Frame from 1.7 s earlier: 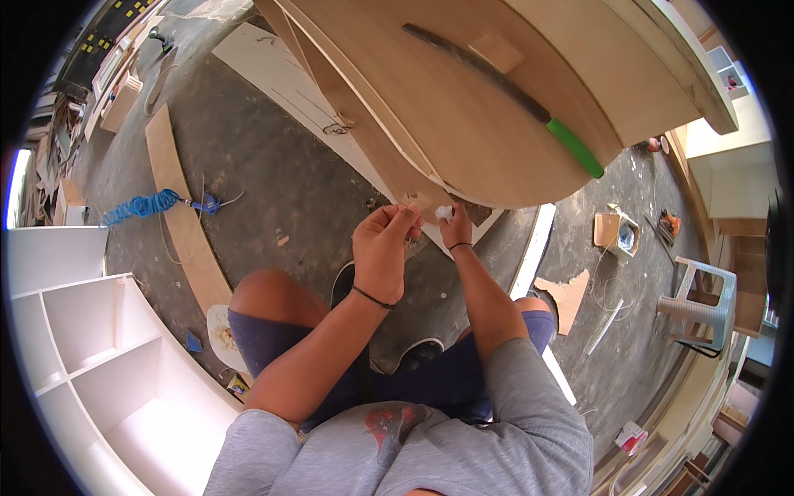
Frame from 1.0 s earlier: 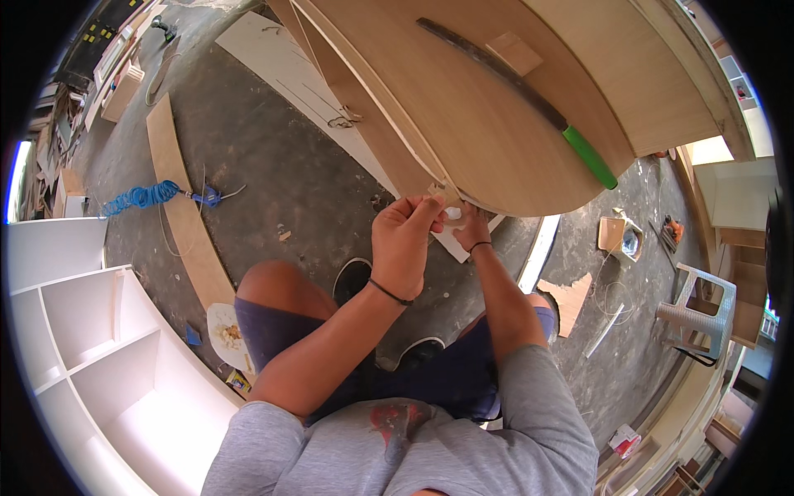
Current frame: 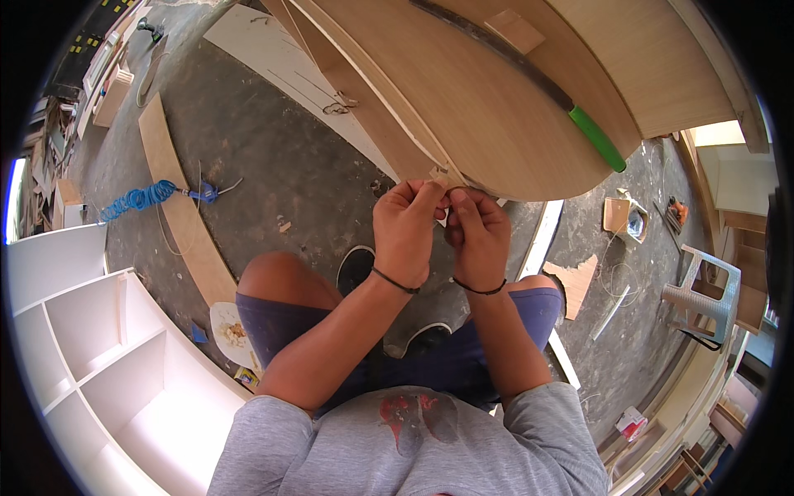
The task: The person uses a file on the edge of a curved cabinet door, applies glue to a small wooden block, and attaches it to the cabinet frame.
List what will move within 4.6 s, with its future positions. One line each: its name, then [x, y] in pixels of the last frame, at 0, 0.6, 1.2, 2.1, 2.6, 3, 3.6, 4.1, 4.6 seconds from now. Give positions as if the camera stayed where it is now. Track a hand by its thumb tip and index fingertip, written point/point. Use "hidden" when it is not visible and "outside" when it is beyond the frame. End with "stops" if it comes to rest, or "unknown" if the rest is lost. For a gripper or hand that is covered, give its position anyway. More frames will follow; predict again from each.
thin wooden edging strip: [376, 84] [374, 83] [375, 82] [377, 81] [369, 74] [365, 70] [361, 69] [359, 70] [344, 54]
left hand: [438, 183]/[441, 194] [437, 178]/[437, 193] [436, 174]/[434, 190] [437, 171]/[436, 188] [435, 164]/[433, 171] [438, 158]/[432, 157] [434, 154]/[434, 156] [438, 156]/[436, 156] [419, 153]/[433, 157]
right hand: [461, 193]/[449, 197] [462, 185]/[455, 194] [462, 183]/[455, 198] [459, 181]/[453, 196] [458, 180]/[452, 197] [455, 179]/[448, 193] [457, 182]/[449, 185] [516, 227]/[511, 216] [521, 37]/[535, 14]

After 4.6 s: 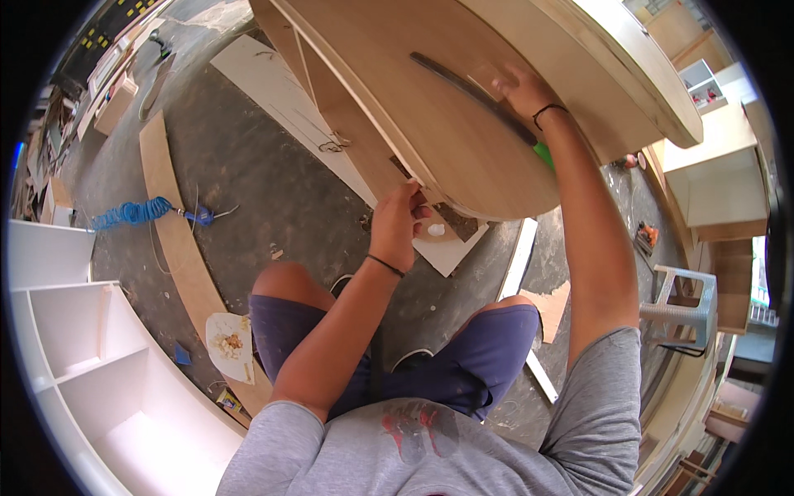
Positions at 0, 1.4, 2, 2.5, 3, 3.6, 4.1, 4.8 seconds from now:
small square wooden block: [494, 81] [463, 193] [464, 203] [460, 199] [477, 187] [464, 200] [459, 202] [471, 218]
thin wooden edging strip: [355, 95] [387, 119] [391, 123] [393, 125] [388, 122] [390, 123] [390, 123] [381, 122]
left hand: [412, 183]/[422, 188] [431, 179]/[455, 201] [438, 190]/[449, 202] [442, 197]/[453, 204] [440, 191]/[452, 194] [442, 194]/[453, 202] [438, 201]/[451, 203] [432, 200]/[443, 198]
right hand: [498, 86]/[511, 66] [462, 202]/[476, 170] [468, 200]/[483, 173] [459, 202]/[478, 178] [478, 183]/[493, 158] [465, 198]/[482, 174] [460, 203]/[477, 178] [472, 216]/[490, 189]

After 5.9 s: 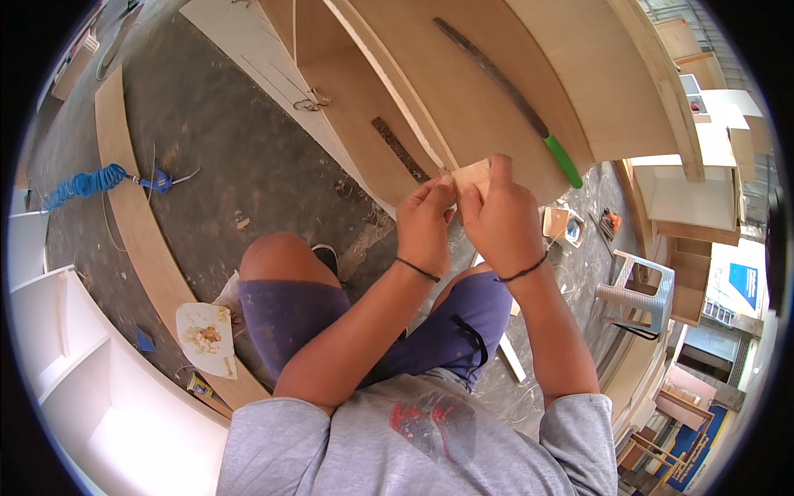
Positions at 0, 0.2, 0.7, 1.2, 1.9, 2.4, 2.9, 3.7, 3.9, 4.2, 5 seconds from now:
small square wooden block: [474, 181] [501, 186] [526, 234] [530, 243] [540, 260] [546, 269] [541, 304] [520, 305] [523, 282] [545, 218] [520, 149]
thin wooden edging strip: [396, 87] [393, 83] [376, 74] [384, 71] [382, 68] [384, 70] [421, 70] [435, 74] [408, 61] [388, 59] [382, 77]
left hand: [443, 180]/[455, 180] [445, 174]/[455, 178] [438, 178]/[439, 179] [434, 175]/[433, 175] [438, 159]/[409, 147] [423, 154]/[414, 147] [412, 149]/[412, 150] [406, 146]/[406, 149] [396, 145]/[397, 147] [408, 164]/[404, 165] [421, 171]/[418, 172]
right hand: [471, 186]/[490, 167] [503, 182]/[520, 162] [532, 230]/[547, 209] [536, 239]/[550, 221] [547, 256]/[560, 242] [554, 267]/[564, 255] [546, 304]/[554, 295] [525, 307]/[532, 294] [526, 286]/[536, 271] [550, 226]/[571, 201] [529, 156]/[548, 140]

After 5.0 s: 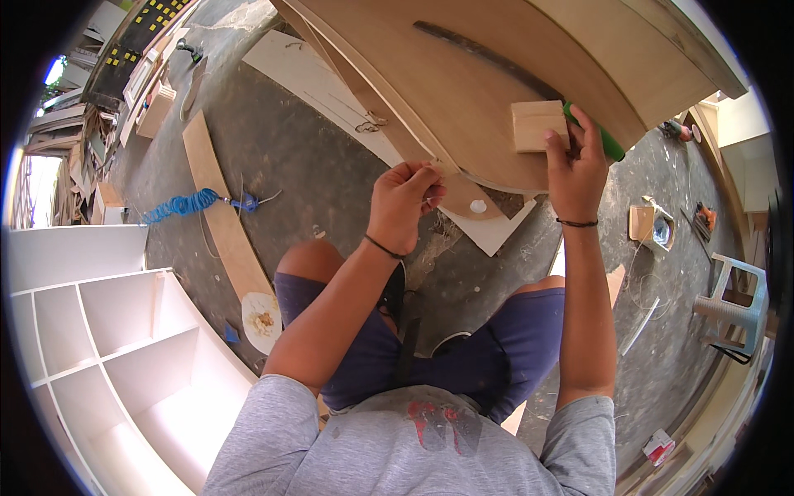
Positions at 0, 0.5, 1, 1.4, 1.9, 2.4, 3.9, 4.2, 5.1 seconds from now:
small square wooden block: [540, 126] [541, 126] [527, 147] [483, 167] [487, 171] [485, 174] [526, 189] [529, 184] [546, 140]
thin wooden edging strip: [372, 91] [371, 92] [387, 94] [400, 99] [399, 101] [401, 105] stops
left hand: [433, 168]/[433, 170] [437, 168]/[435, 170] [442, 171]/[450, 174] [453, 171]/[464, 170] [457, 167]/[468, 168] [456, 167]/[467, 168] [464, 170]/[470, 175] [463, 171]/[469, 174] [458, 169]/[463, 173]
right hand: [550, 132]/[570, 109] [548, 133]/[566, 111] [532, 157]/[535, 134] [485, 179]/[484, 122] [490, 185]/[484, 123] [487, 187]/[481, 124] [531, 198]/[536, 135] [533, 193]/[542, 129] [552, 165]/[560, 127]

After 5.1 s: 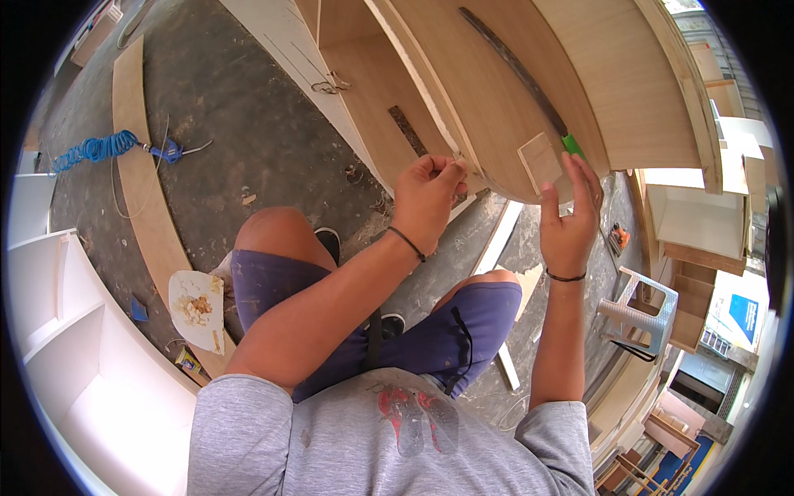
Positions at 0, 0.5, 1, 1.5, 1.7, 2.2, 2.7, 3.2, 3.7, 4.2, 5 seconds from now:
long metal file with green handle: [538, 95] [538, 95] [538, 95] [538, 95] [538, 95] [538, 95] [538, 95] [522, 80] [523, 86] [525, 90] [573, 114]
thin wooden edging strip: [426, 82] [425, 81] [423, 82] [426, 81] [429, 84] [440, 94] [439, 94] outside stops
bunch of small nails: hidden hidden hidden hidden hidden hidden hidden hidden [473, 113] [454, 80] [459, 68]
left hand: [461, 163]/[460, 168] [461, 163]/[462, 168] [456, 161]/[459, 166] [457, 158]/[461, 164] [462, 164]/[465, 169] [460, 167]/[462, 172] [451, 168]/[451, 168] [410, 101]/[405, 96] [442, 116]/[455, 115] [427, 94]/[445, 84] [398, 85]/[396, 77]
right hand: [549, 184]/[568, 158] [518, 187]/[527, 160] [486, 194]/[482, 171] [479, 194]/[474, 165] [479, 193]/[477, 170] [480, 190]/[477, 174] [481, 186]/[478, 169] [553, 141]/[557, 120] [554, 136]/[552, 118] [557, 141]/[555, 122] [589, 178]/[580, 156]

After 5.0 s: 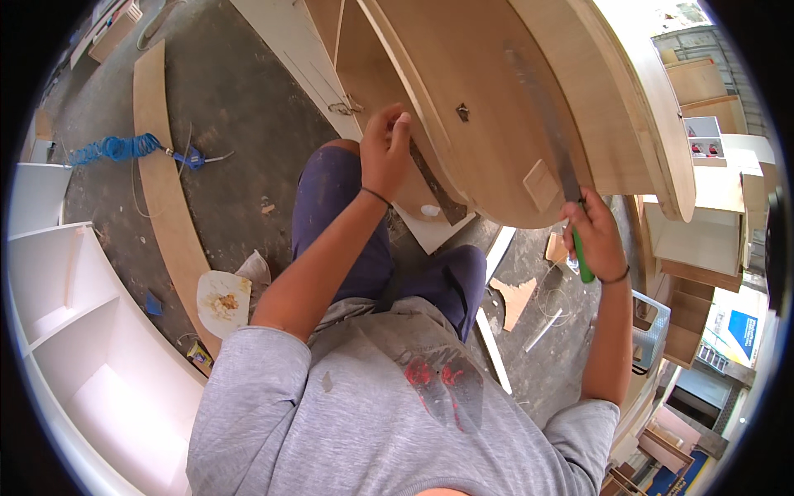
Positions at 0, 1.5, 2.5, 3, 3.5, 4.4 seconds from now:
long metal file with green handle: [560, 154] [485, 194] [485, 192] [487, 195] [488, 188] [496, 190]
left hand: [412, 124]/[411, 114] [433, 144]/[458, 155] [433, 147]/[457, 160] [434, 149]/[456, 159] [432, 150]/[458, 160] [434, 149]/[461, 154]
right hand: [569, 209]/[564, 189] [534, 244]/[511, 206] [542, 243]/[515, 205] [540, 242]/[512, 205] [547, 236]/[517, 200] [553, 231]/[520, 195]

